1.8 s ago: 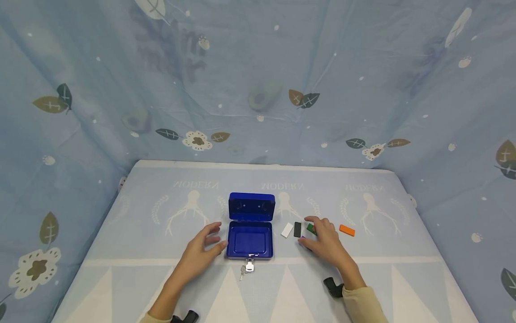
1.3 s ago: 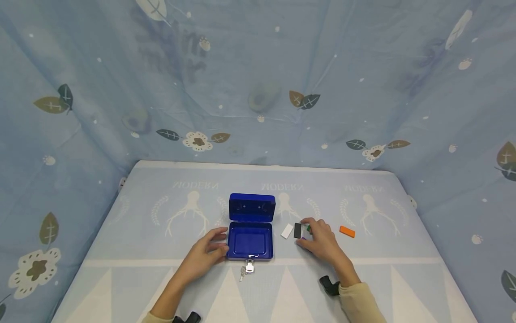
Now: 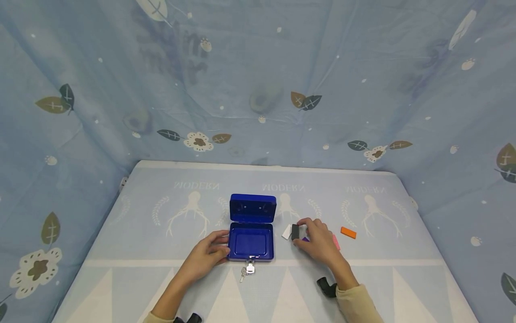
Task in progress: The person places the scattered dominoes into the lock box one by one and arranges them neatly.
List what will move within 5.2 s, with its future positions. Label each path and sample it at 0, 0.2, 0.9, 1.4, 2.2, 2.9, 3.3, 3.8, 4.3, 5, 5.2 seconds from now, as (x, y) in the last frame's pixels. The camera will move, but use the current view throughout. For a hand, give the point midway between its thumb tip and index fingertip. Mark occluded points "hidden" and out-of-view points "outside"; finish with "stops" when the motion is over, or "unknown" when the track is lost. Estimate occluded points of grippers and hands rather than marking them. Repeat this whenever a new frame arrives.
black domino: (295, 231) (292, 232) (276, 234) (259, 234) (236, 239) (233, 241) stops
right hand: (294, 233) (291, 234) (274, 236) (257, 236) (234, 241) (231, 243) (231, 243) (242, 239) (262, 238) (285, 235) (287, 234)

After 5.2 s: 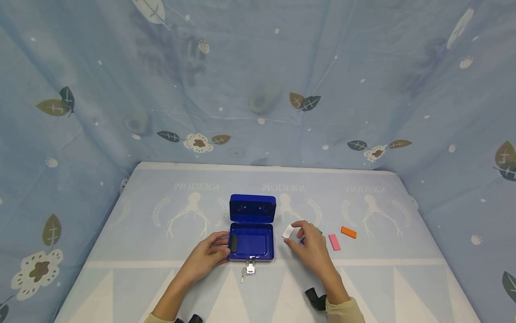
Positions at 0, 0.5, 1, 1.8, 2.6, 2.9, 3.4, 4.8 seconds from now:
white domino: (288, 231) (288, 231) (288, 231) (287, 231) (278, 230) (269, 233) (255, 234) (241, 243)
right hand: (286, 234) (288, 232) (288, 235) (287, 234) (278, 233) (268, 235) (255, 236) (240, 246)

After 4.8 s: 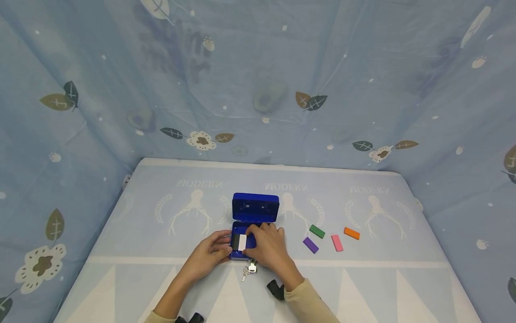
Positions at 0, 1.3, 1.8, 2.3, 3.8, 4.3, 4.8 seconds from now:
right hand: (242, 245) (250, 241) (267, 242) (285, 243) (310, 246) stops

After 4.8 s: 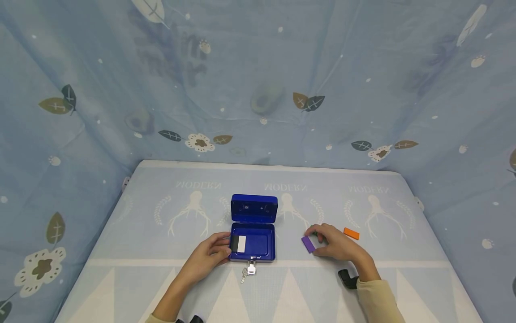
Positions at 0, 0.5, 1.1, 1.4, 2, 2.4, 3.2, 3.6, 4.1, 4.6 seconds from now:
purple domino: (308, 244) (301, 241) (295, 243) (290, 242) (276, 241) (264, 241) (250, 240) (249, 243) stops
right hand: (308, 245) (301, 243) (294, 245) (289, 245) (274, 244) (262, 243) (249, 243) stops

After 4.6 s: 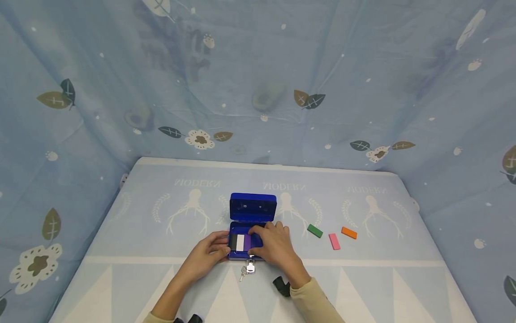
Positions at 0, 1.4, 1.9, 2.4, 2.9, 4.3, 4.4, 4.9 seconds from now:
right hand: (246, 244) (280, 235) (305, 236) (317, 238) (330, 239) (332, 242) (331, 242) (322, 242)

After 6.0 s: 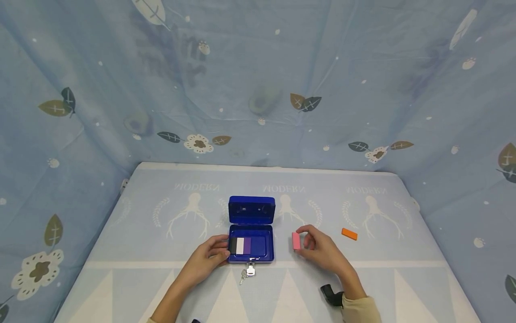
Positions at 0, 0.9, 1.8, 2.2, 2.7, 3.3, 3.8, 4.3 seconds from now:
pink domino: (297, 240) (271, 238) (255, 243) stops
right hand: (295, 242) (269, 241) (254, 246) (254, 248) (253, 248) (257, 243) (271, 239) (285, 237)

